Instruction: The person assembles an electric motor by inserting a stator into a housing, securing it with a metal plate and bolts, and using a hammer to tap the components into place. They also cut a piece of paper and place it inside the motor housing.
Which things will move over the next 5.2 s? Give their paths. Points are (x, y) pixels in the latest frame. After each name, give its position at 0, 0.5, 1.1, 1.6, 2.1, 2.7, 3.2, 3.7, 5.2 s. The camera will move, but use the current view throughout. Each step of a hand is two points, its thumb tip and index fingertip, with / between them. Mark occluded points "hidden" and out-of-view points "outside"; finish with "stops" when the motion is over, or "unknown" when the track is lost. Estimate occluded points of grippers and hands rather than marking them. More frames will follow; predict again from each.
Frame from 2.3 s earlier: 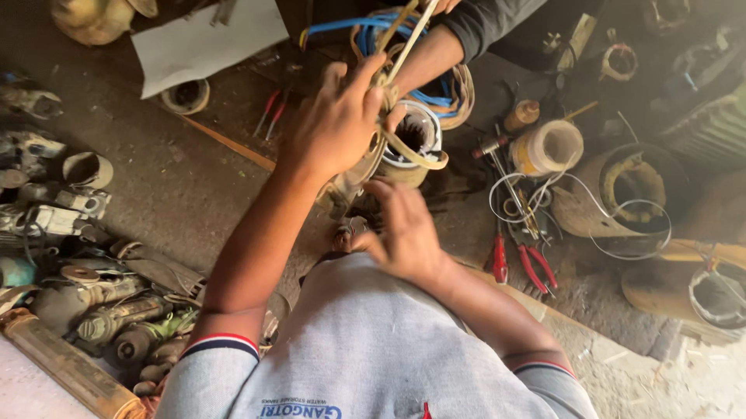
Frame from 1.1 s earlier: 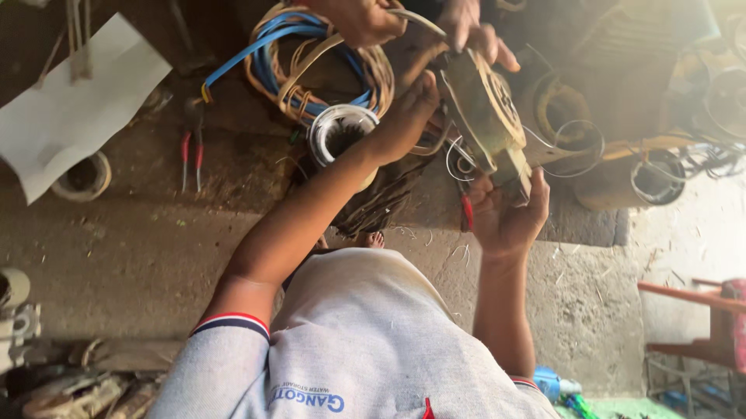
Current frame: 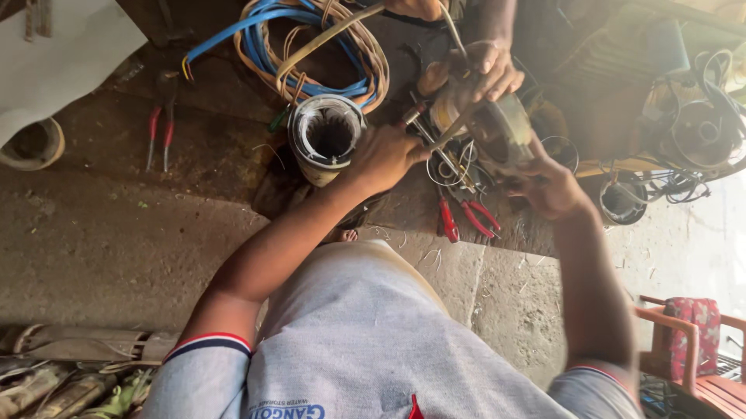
cast metal motor end cover: (499, 126) (473, 145) (451, 163) (431, 157) (413, 156) (366, 158) (357, 151) (323, 130) (317, 127)
flat beige motor cable: (443, 137) (438, 147) (415, 138) (387, 139) (382, 134) (368, 54) stops
left hand: (430, 154)/(412, 152) (427, 156)/(415, 144) (432, 141)/(411, 144) (385, 142)/(371, 136) (394, 140)/(376, 139) (334, 201)/(335, 171) (339, 162)/(329, 141) (264, 86)/(281, 93) (260, 76)/(280, 94)
right hand: (527, 167)/(512, 126) (479, 186)/(472, 148) (459, 195)/(445, 164) (441, 188)/(418, 172) (411, 189)/(413, 169) (374, 182)/(393, 157) (376, 184)/(384, 163) (355, 169)/(365, 122) (360, 181)/(361, 90)

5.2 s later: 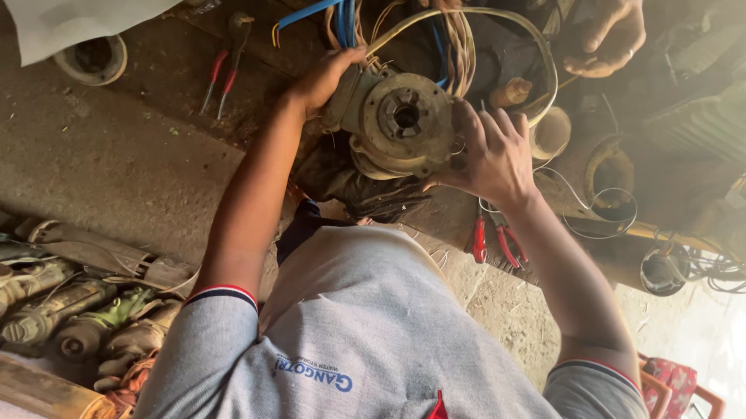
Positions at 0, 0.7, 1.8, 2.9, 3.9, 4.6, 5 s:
flat beige motor cable: (545, 64) (545, 64) (545, 64) (526, 105) (504, 59) stops
left hand: (356, 47)/(367, 71) (340, 75)/(357, 75) (388, 173)/(426, 84) (385, 173)/(429, 89) (424, 73)/(431, 68) (444, 68)/(452, 84) (433, 66)/(440, 85)
right hand: (426, 187)/(463, 98) (440, 183)/(455, 91) (404, 181)/(400, 163) (493, 84)/(469, 77) (449, 136)/(457, 124) (459, 136)/(447, 131) (452, 140)/(441, 134)

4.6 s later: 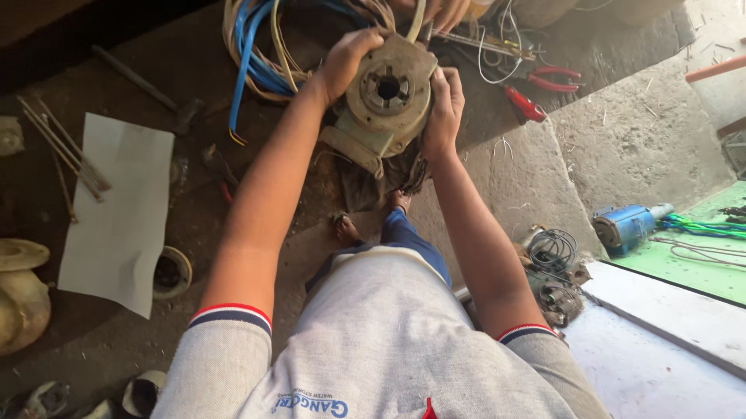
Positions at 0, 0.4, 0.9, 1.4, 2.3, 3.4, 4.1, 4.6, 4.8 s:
cast metal motor end cover: (385, 102) (381, 116) (382, 115) (382, 105) (380, 105) (397, 133) stops
left hand: (377, 37)/(395, 40) (368, 44)/(387, 48) (367, 39)/(389, 49) (373, 42)/(394, 51) (357, 51)/(378, 53) (344, 111)/(350, 95) (344, 111)/(352, 90) (344, 107)/(356, 89) (347, 110)/(360, 95)
right hand: (441, 72)/(428, 79) (439, 80)/(425, 86) (438, 80)/(425, 82) (440, 80)/(427, 78) (426, 68)/(412, 70) (404, 69)/(386, 71) (410, 68)/(392, 70) (413, 67)/(394, 69) (416, 68)/(396, 69)

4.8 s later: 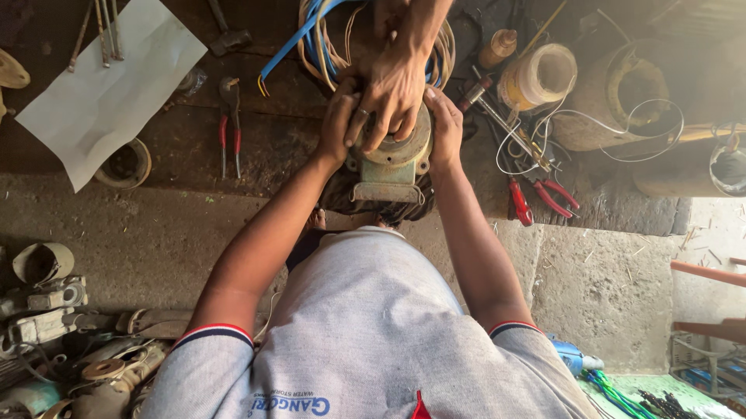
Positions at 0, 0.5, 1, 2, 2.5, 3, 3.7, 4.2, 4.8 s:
cast metal motor end cover: (392, 144) (389, 139) (391, 136) (383, 133) (375, 130) (382, 124) (385, 119) stops
left hand: (353, 93)/(373, 87) (356, 92)/(373, 81) (359, 83)/(379, 78) (356, 77)/(372, 76) (367, 65)/(379, 73) (394, 77)/(387, 79) (392, 74)/(387, 85) stops
right hand: (434, 92)/(418, 84) (436, 94)/(419, 90) (438, 97)/(425, 98) (435, 103)/(410, 93) (426, 94)/(404, 92) (428, 102)/(403, 91) (421, 112)/(402, 109) (418, 121)/(408, 119) (408, 149)/(414, 125)

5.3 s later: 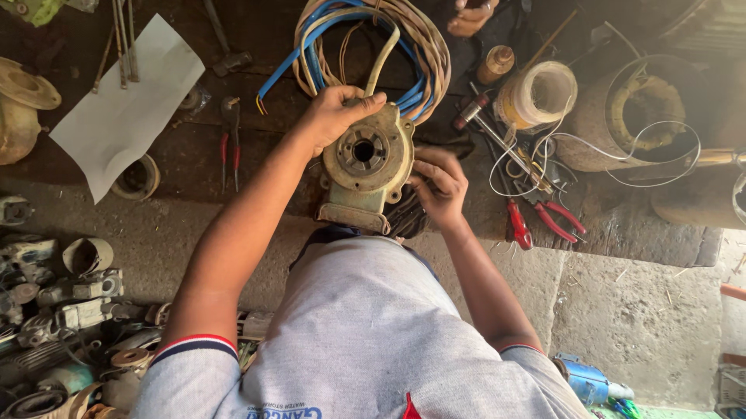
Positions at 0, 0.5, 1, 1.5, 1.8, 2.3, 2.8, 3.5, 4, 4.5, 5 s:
cast metal motor end cover: (366, 158) (364, 164) (361, 165) (364, 170) (363, 160) (356, 164) (317, 160) (317, 160) (317, 160) (376, 156) (370, 182)
metal hammer: (221, 37) (221, 37) (221, 37) (221, 37) (221, 37) (221, 37) (221, 37) (199, 32) (361, 135) (460, 202) (429, 203)
left hand: (383, 102)/(378, 111) (378, 106)/(370, 109) (326, 113)/(342, 107) (329, 119)/(347, 116) (323, 117)/(339, 108) (338, 123)/(336, 103) (290, 103)/(299, 94) (219, 54)/(201, 33) (292, 141)/(333, 115) (379, 114)/(377, 101) (367, 145)/(365, 133)
right hand: (406, 177)/(416, 162) (401, 137)/(401, 108) (392, 152)/(397, 115) (403, 154)/(400, 114) (422, 155)/(423, 120) (470, 163)/(474, 152) (316, 159)/(323, 102) (345, 175)/(354, 153) (373, 149)/(369, 112) (448, 209)/(457, 183) (429, 225)/(418, 194)

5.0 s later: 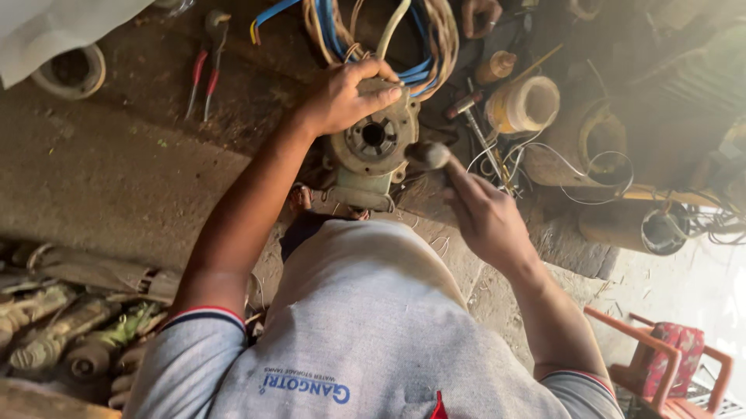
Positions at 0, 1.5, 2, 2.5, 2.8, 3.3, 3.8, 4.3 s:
cast metal motor end cover: (373, 140) (385, 149) (398, 164) (391, 152) (391, 152) (389, 152) (387, 158) (383, 147)
metal hammer: (449, 172) (443, 128) (466, 165) (449, 136) (440, 134) (454, 127) (476, 143) (447, 171)
left hand: (396, 96)/(391, 83) (371, 135)/(368, 92) (392, 147)/(384, 111) (377, 128)/(368, 97) (380, 132)/(372, 99) (377, 135)/(368, 99) (375, 137)/(366, 99) (368, 127)/(358, 81)
right hand: (445, 195)/(443, 160) (418, 139)/(445, 110) (460, 158)/(461, 137) (449, 148)/(455, 117) (449, 148)/(456, 116) (457, 159)/(456, 130) (481, 164)/(483, 136) (450, 194)/(450, 164)

